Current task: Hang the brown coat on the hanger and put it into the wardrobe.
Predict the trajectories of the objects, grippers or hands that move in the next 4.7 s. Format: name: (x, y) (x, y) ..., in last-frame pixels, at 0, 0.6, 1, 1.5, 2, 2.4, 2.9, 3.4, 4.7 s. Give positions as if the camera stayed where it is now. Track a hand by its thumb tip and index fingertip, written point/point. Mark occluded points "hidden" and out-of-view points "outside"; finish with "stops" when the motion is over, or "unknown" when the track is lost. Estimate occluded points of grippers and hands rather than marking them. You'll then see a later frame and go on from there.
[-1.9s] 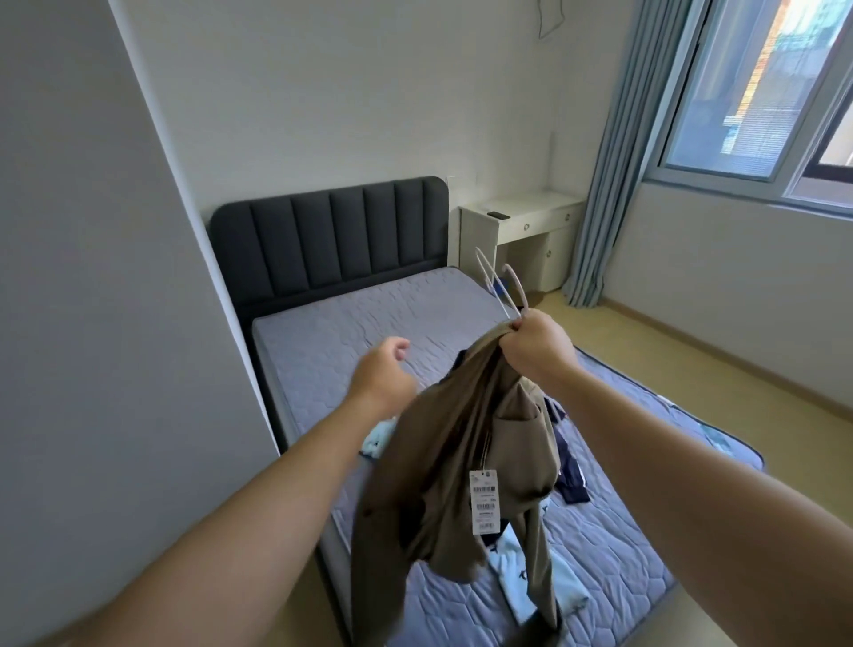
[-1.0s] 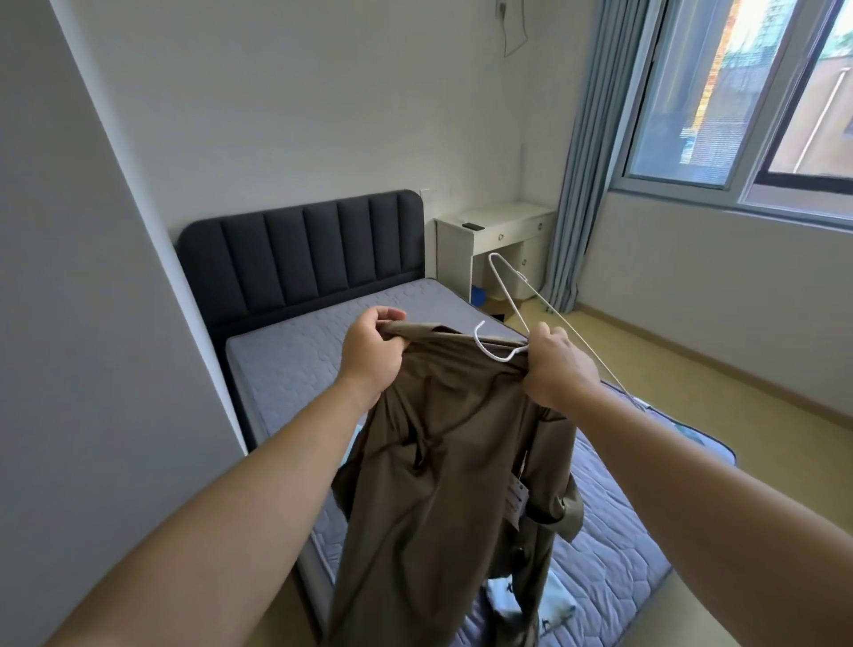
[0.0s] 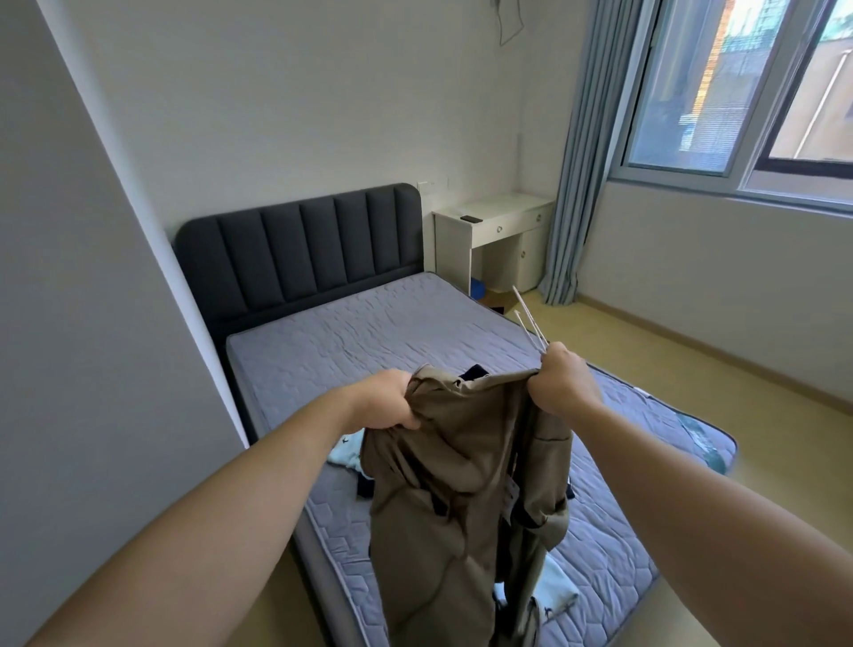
brown zip-up coat: (453, 494) (384, 530) (344, 534) (376, 503) (402, 475) (385, 454) (373, 468) (366, 457) (380, 466)
white wire hanger: (533, 331) (459, 457) (408, 491) (403, 487) (421, 434) (421, 399) (409, 406) (373, 383) (378, 427)
left hand: (413, 427)/(418, 416) (333, 381)/(344, 401) (331, 385)/(334, 406) (393, 419)/(383, 414) (410, 377)/(384, 367) (418, 352)/(363, 355) (415, 366)/(352, 376) (368, 337)/(341, 351) (365, 368)/(355, 381)
right hand: (547, 375)/(545, 370) (469, 393)/(498, 434) (422, 446)/(458, 472) (424, 431)/(403, 424) (428, 375)/(423, 366) (455, 386)/(446, 377) (432, 343)/(438, 343) (479, 384)/(476, 387) (384, 322)/(377, 332)

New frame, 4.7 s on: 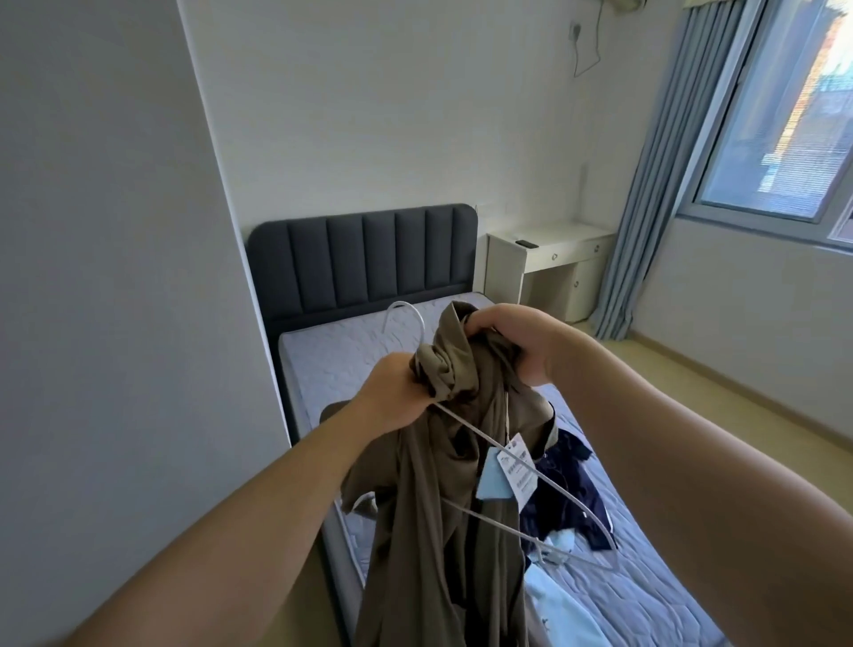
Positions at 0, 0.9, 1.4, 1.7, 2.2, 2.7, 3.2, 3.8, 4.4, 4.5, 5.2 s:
brown zip-up coat: (446, 487) (379, 454) (381, 466) (385, 463) (385, 456) (392, 461) (427, 480) (422, 484) (422, 499) (418, 499) (382, 472)
white wire hanger: (446, 447) (395, 407) (375, 418) (377, 408) (385, 402) (373, 381) (350, 390) (365, 386) (387, 392) (384, 393) (354, 375)
left hand: (438, 385)/(427, 397) (380, 323)/(398, 332) (355, 320)/(373, 329) (366, 312)/(383, 319) (366, 307)/(384, 314) (345, 301)/(364, 304) (336, 311)/(328, 333) (366, 327)/(366, 347) (392, 335)/(389, 351) (390, 329)/(386, 342) (345, 359)/(337, 333)
right hand: (463, 343)/(455, 351) (436, 457)/(437, 432) (450, 427)/(449, 419) (442, 483)/(428, 478) (446, 481)/(436, 481) (438, 435)/(437, 425) (487, 304)/(491, 319) (517, 286)/(522, 303) (433, 341)/(424, 345) (442, 375)/(417, 369) (393, 353)/(388, 336)

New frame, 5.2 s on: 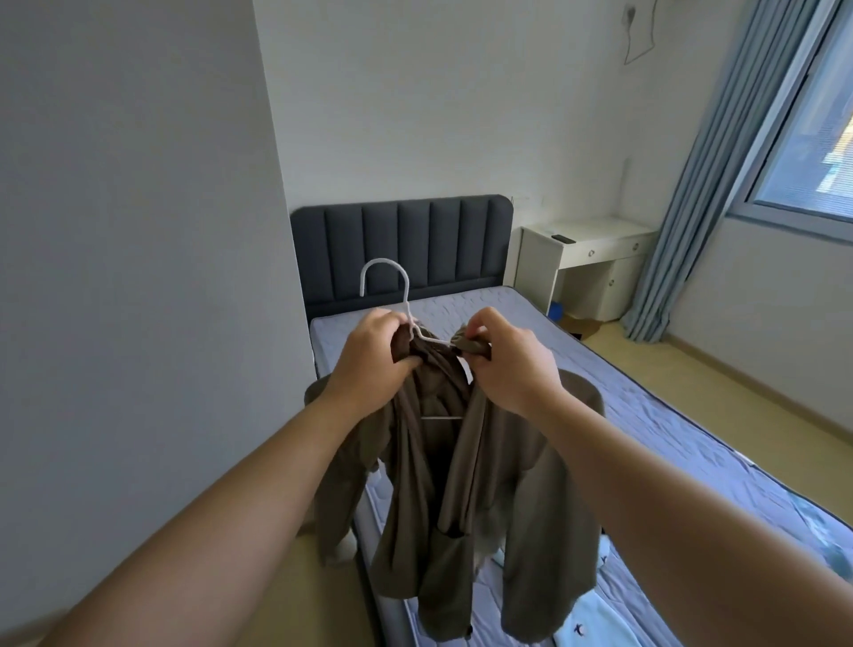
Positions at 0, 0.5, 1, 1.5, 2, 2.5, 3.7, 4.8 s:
brown zip-up coat: (460, 474) (346, 489) outside hidden hidden hidden hidden hidden
white wire hanger: (431, 371) (292, 380) outside hidden hidden hidden hidden hidden
left hand: (422, 354)/(414, 327) (224, 370)/(236, 363) outside unknown
right hand: (471, 350)/(469, 333) (348, 353)/(346, 334) outside unknown

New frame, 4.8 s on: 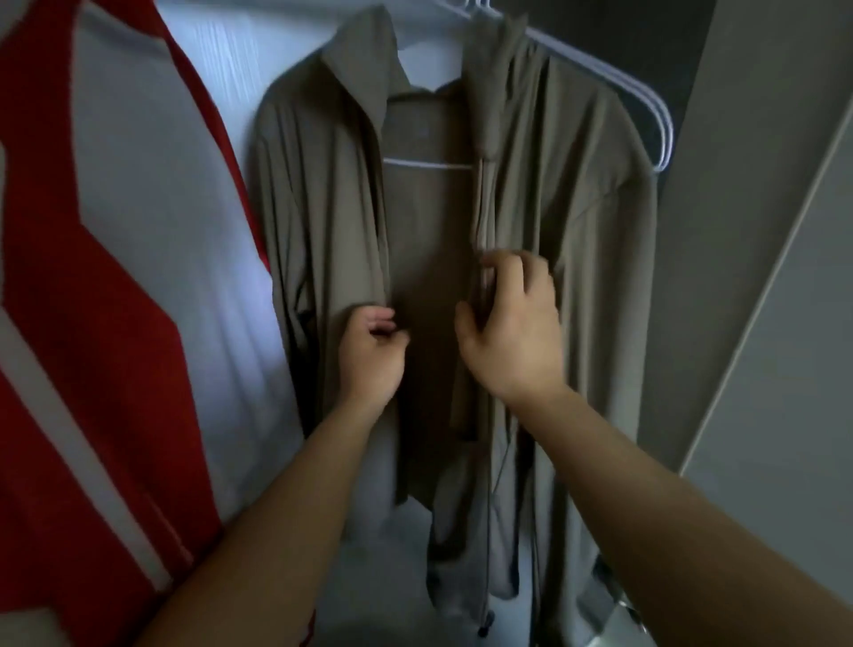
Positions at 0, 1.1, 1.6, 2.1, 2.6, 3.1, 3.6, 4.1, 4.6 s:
brown zip-up coat: (460, 313) (478, 381) (474, 387) (483, 410) (481, 408) (473, 409) stops
left hand: (402, 336)/(395, 317) (397, 481)/(392, 494) (396, 498)/(397, 496) (423, 573)/(423, 556) (476, 547)/(457, 548) (440, 523)/(439, 550) (450, 537)/(449, 533) (441, 543)/(436, 528) (442, 524)/(437, 527)
right hand: (464, 305)/(486, 261) (473, 614)/(475, 618) (498, 609)/(497, 617) (478, 597)/(476, 590) (449, 607)/(442, 581) (455, 594)/(457, 576) (467, 578)/(464, 574) (452, 590)/(456, 591) (463, 570)/(461, 566)

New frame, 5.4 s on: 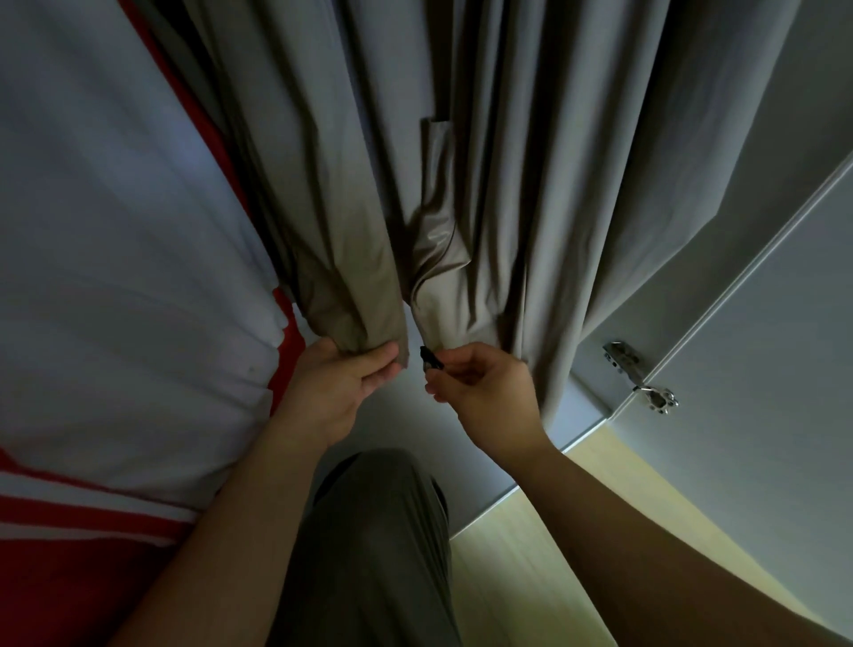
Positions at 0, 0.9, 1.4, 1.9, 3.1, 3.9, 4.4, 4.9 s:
left hand: (393, 350)/(388, 325) (409, 344)/(402, 328) (411, 331)/(405, 315) (403, 332)/(393, 318) (417, 362)/(423, 355) (420, 360)/(428, 351) (418, 346)/(428, 341) (418, 338)/(422, 336)
right hand: (431, 374)/(435, 363) (431, 368)/(439, 366) (439, 356)/(444, 359) (433, 356)/(436, 356) (430, 365)/(431, 366) (449, 374)/(429, 359) (427, 379)/(435, 344) (432, 377)/(437, 355)

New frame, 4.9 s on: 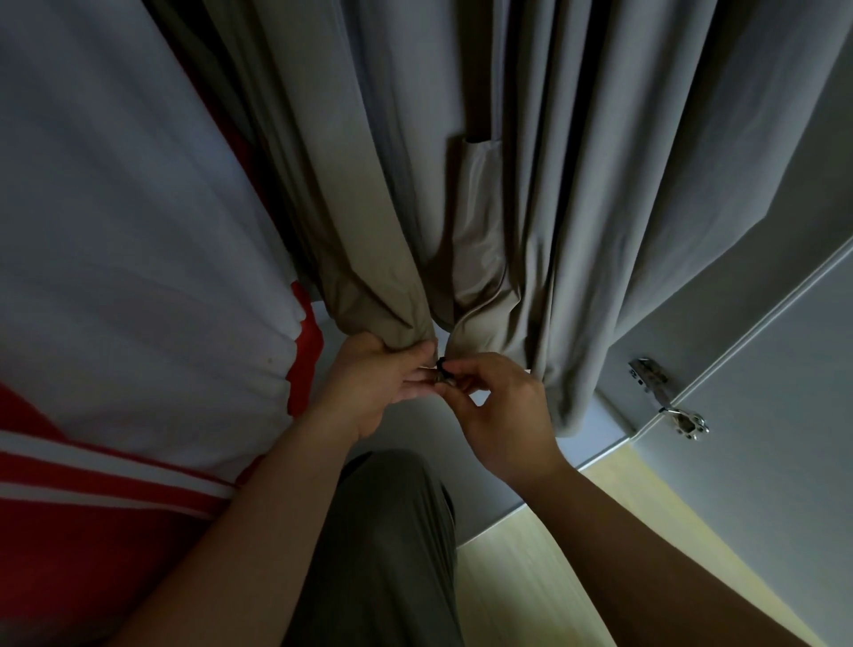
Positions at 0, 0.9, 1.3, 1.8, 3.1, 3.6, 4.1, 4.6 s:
brown zip-up coat: (486, 173) (487, 185) (487, 183) (486, 175) (469, 95) (462, 20) outside outside
left hand: (430, 346)/(434, 344) (434, 355)/(431, 353) (435, 372)/(433, 382) (427, 369)/(432, 363) (404, 344)/(387, 353) (414, 310)/(408, 331) (405, 208)/(379, 240) outside
right hand: (442, 388)/(448, 365) (446, 386)/(449, 371) (450, 388)/(452, 378) (438, 383)/(448, 362) (435, 292)/(434, 289) (416, 267)/(416, 278) (366, 21)/(372, 42) outside

